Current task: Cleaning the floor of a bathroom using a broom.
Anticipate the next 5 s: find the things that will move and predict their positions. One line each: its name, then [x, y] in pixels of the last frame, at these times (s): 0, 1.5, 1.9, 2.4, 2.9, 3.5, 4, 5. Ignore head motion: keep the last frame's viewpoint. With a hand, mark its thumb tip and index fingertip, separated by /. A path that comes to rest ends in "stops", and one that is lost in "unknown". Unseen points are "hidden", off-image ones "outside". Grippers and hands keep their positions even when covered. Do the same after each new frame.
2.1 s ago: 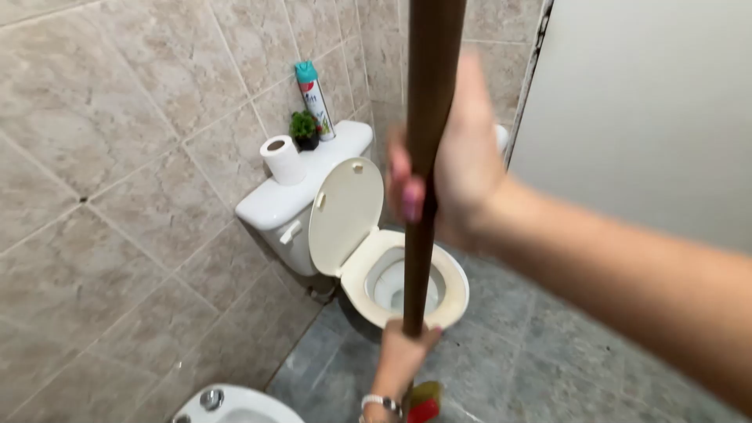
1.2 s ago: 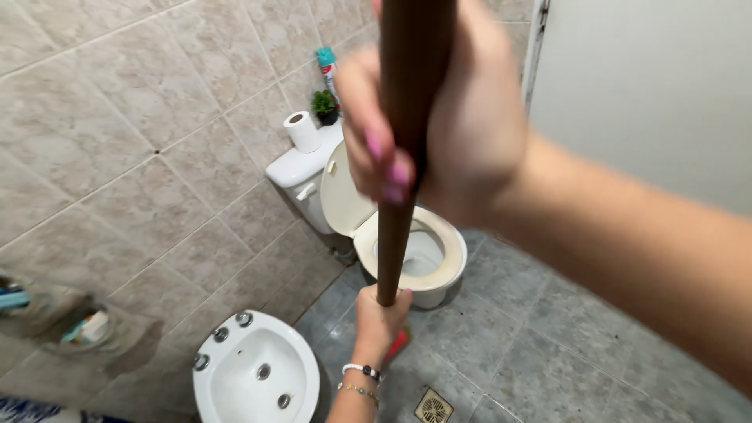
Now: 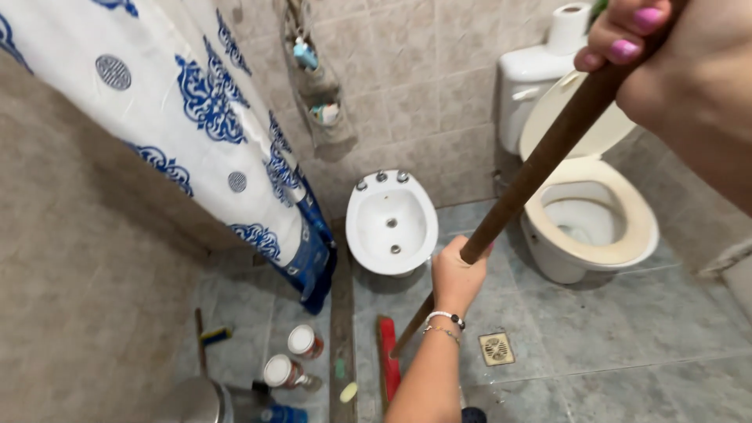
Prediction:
broom with wooden handle and red head: [508, 207] [615, 271] [660, 306] outside outside outside outside [659, 270]
left hand: [493, 243]/[478, 255] [572, 297]/[565, 292] [573, 326]/[560, 323] [638, 354]/[630, 351] [642, 359]/[632, 359] [659, 355]/[631, 353] [747, 304]/[717, 305] [570, 345]/[555, 347]
right hand: outside/[683, 8] outside outside outside outside outside unknown

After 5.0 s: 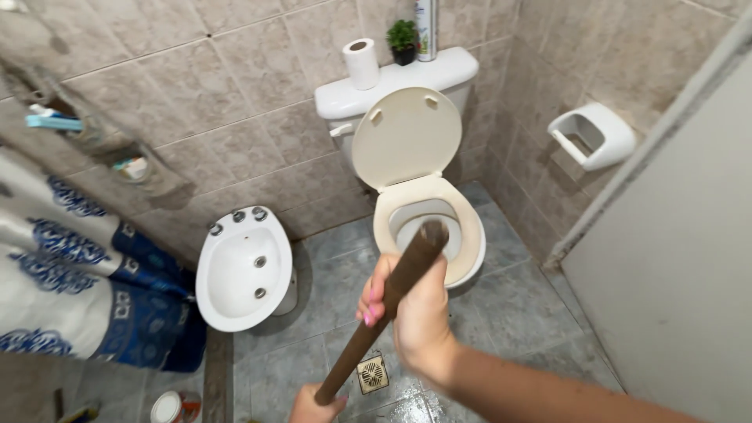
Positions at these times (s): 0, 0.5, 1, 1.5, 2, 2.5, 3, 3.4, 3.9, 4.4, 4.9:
broom with wooden handle and red head: [358, 347] [432, 259] outside outside outside outside [207, 381] outside outside outside outside
left hand: [344, 400]/[333, 404] [399, 315]/[396, 316] outside outside outside outside [258, 417]/[257, 414] outside outside outside outside
right hand: [434, 242]/[385, 294] [562, 90]/[502, 154] [337, 251]/[324, 319] outside outside outside [142, 183]/[117, 287] outside outside unknown

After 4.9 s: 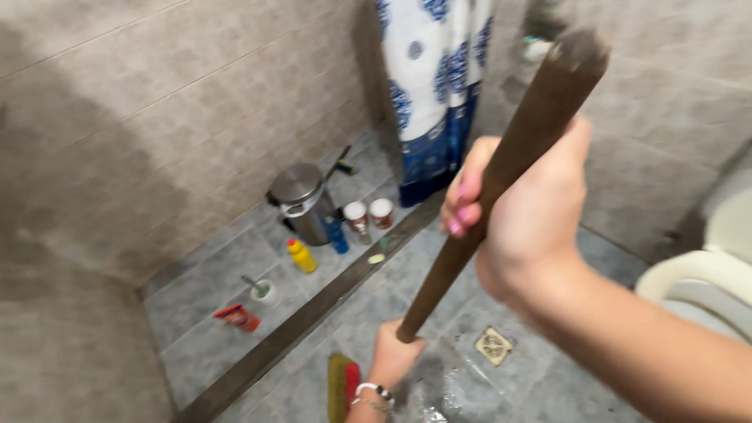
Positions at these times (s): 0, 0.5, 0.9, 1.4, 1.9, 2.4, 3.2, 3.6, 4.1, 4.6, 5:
broom with wooden handle and red head: [439, 280] [521, 231] [285, 325] [169, 329] [199, 320] [372, 245] outside [681, 333] [544, 296] [357, 330] [269, 350]
left hand: [421, 341]/[416, 343] [468, 310]/[458, 315] [293, 392]/[282, 394] [209, 404]/[198, 412] [222, 374]/[217, 378] [366, 305]/[355, 309] [595, 370]/[583, 363] [542, 339]/[540, 340] unknown
right hand: [578, 102]/[493, 186] outside/[727, 51] [322, 163]/[286, 267] [110, 171]/[104, 255] [189, 187]/[153, 268] [452, 87]/[405, 150] outside outside [645, 213]/[614, 266] [444, 226]/[431, 283] [296, 227]/[282, 286]

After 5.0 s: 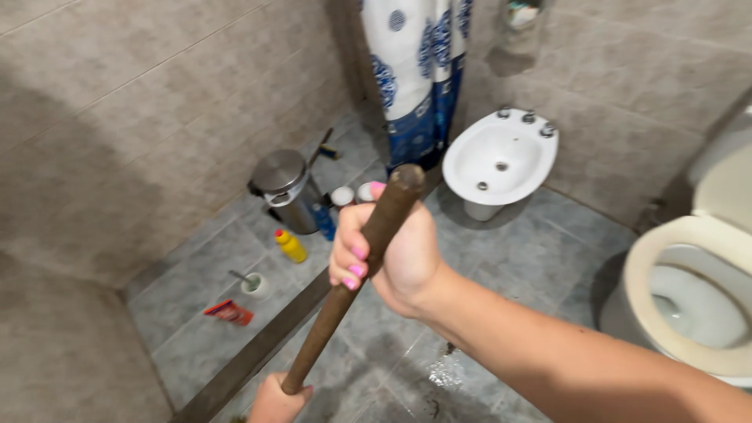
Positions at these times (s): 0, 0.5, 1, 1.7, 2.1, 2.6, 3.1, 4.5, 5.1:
broom with wooden handle and red head: [325, 323] [306, 349] [345, 330] [582, 222] [404, 257] [213, 290] [275, 295] outside [698, 194]
left hand: [311, 389]/[300, 392] [309, 397]/[301, 403] [351, 366]/[345, 369] [510, 294]/[495, 304] [381, 334]/[363, 340] [248, 369]/[233, 377] [269, 347]/[257, 342] [593, 287]/[582, 280] [544, 279]/[534, 275]
right hand: [380, 183]/[372, 249] [327, 221]/[327, 300] [376, 165]/[371, 278] outside [620, 1]/[560, 157] [135, 96]/[148, 189] [314, 174]/[294, 219] unknown

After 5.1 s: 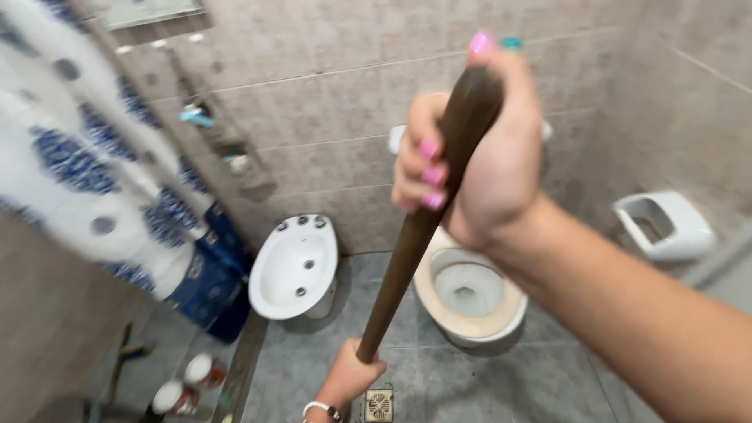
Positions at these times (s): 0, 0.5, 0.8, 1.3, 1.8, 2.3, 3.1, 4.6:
broom with wooden handle and red head: [399, 270] outside outside [352, 344] outside hidden outside outside
left hand: [382, 366]/[372, 370] outside outside [390, 393]/[375, 422] outside outside outside outside
right hand: [487, 35]/[448, 149] outside/[54, 420] outside [284, 187]/[350, 197] unknown

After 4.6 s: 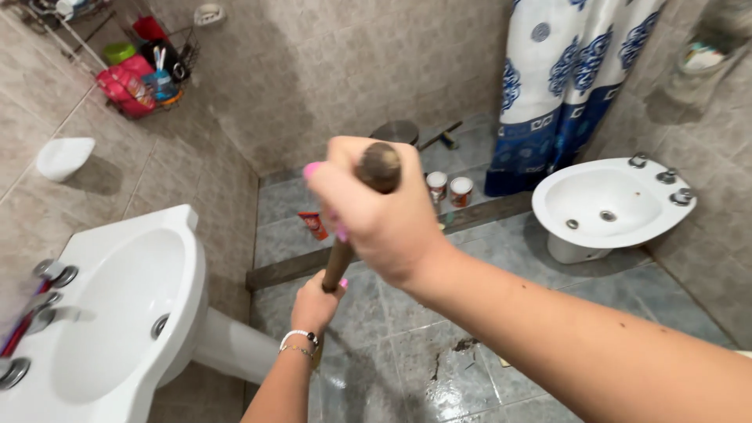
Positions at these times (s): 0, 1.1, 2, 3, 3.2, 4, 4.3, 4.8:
broom with wooden handle and red head: [337, 262] outside outside outside outside outside outside outside
left hand: [345, 287]/[335, 278] outside outside outside outside outside outside outside
right hand: [313, 170]/[349, 207] outside unknown

